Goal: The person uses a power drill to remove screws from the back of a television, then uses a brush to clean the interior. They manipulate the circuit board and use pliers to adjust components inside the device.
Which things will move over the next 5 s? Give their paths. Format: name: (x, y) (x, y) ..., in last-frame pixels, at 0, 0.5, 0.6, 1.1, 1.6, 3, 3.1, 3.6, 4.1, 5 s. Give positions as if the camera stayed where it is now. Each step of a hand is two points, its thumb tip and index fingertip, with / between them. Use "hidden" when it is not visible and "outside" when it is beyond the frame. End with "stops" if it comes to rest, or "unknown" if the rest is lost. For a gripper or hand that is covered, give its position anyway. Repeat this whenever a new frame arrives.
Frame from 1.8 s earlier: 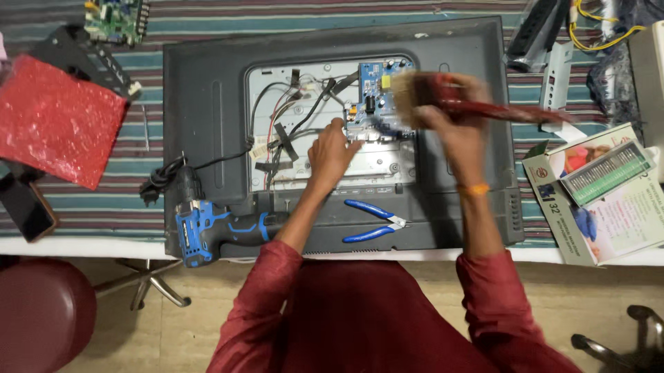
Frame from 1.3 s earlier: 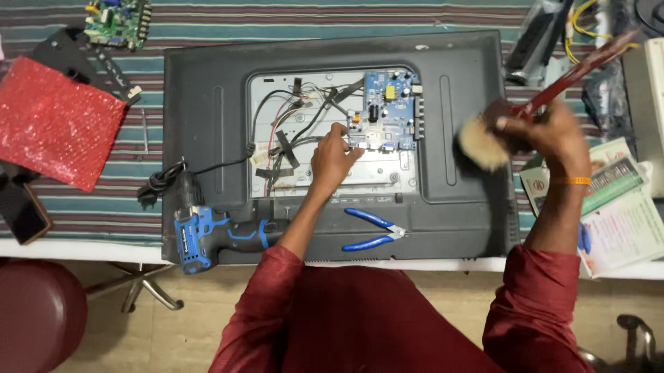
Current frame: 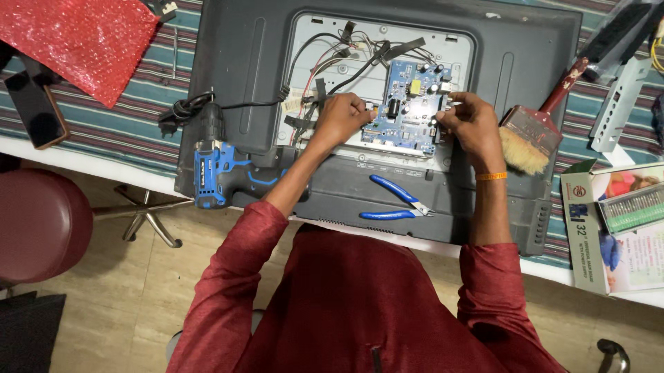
blue circuit board: (411, 108) (410, 109) (411, 110) (415, 109) (416, 109) (409, 111) (409, 111) (409, 111) (409, 111) (432, 93)
left hand: (374, 116)/(361, 117) (377, 117)/(359, 122) (377, 117)/(359, 123) (373, 143)/(362, 131) (364, 152)/(369, 136) (358, 151)/(367, 138) (357, 150)/(365, 138) (360, 151)/(366, 139) (364, 152)/(371, 136) (391, 113)/(386, 112)
right hand: (439, 117)/(447, 98) (440, 118)/(448, 98) (440, 117)/(449, 97) (442, 120)/(452, 111) (444, 117)/(458, 110) (366, 166)/(372, 142) (367, 159)/(371, 140) (372, 156)/(372, 140) (374, 159)/(376, 139) (455, 117)/(477, 102)

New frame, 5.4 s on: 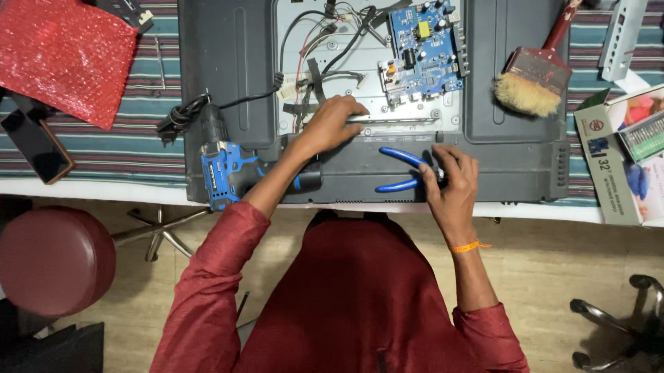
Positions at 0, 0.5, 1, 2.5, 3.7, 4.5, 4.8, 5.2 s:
blue-handled cutting pliers: (415, 172) (411, 176) (413, 174) (365, 152) (364, 149) (362, 137) (359, 141) (350, 136)
left hand: (362, 127)/(364, 113) (361, 129)/(363, 116) (359, 109)/(355, 105) (328, 126)/(330, 111) (327, 119)/(331, 111) stops
right hand: (421, 166)/(432, 148) (399, 188)/(416, 154) (394, 201)/(411, 150) (345, 176)/(383, 147) (347, 165)/(378, 140) (348, 142)/(363, 131) (344, 144)/(363, 142) (333, 139)/(353, 136)

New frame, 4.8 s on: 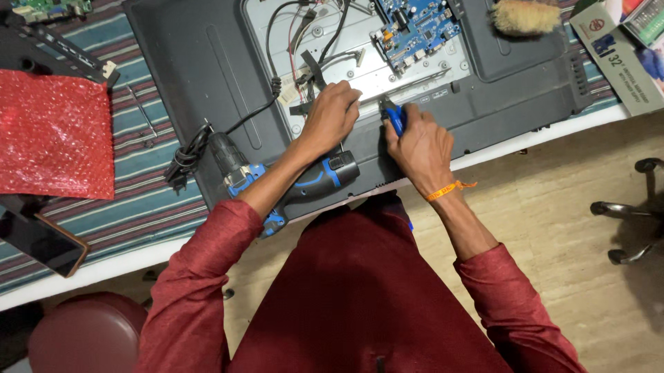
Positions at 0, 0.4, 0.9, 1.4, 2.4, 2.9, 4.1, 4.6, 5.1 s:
blue-handled cutting pliers: (395, 117) (385, 115) (388, 125) (393, 98) (387, 115) (394, 103) (393, 102) (387, 120) (392, 102)
right hand: (387, 123)/(404, 116) (375, 123)/(394, 112) (389, 102)/(393, 110) (386, 113)/(384, 95) (389, 102)/(386, 105) (390, 113)/(387, 100) (397, 116)/(389, 100) (384, 108)/(384, 103) (396, 110)/(392, 98)

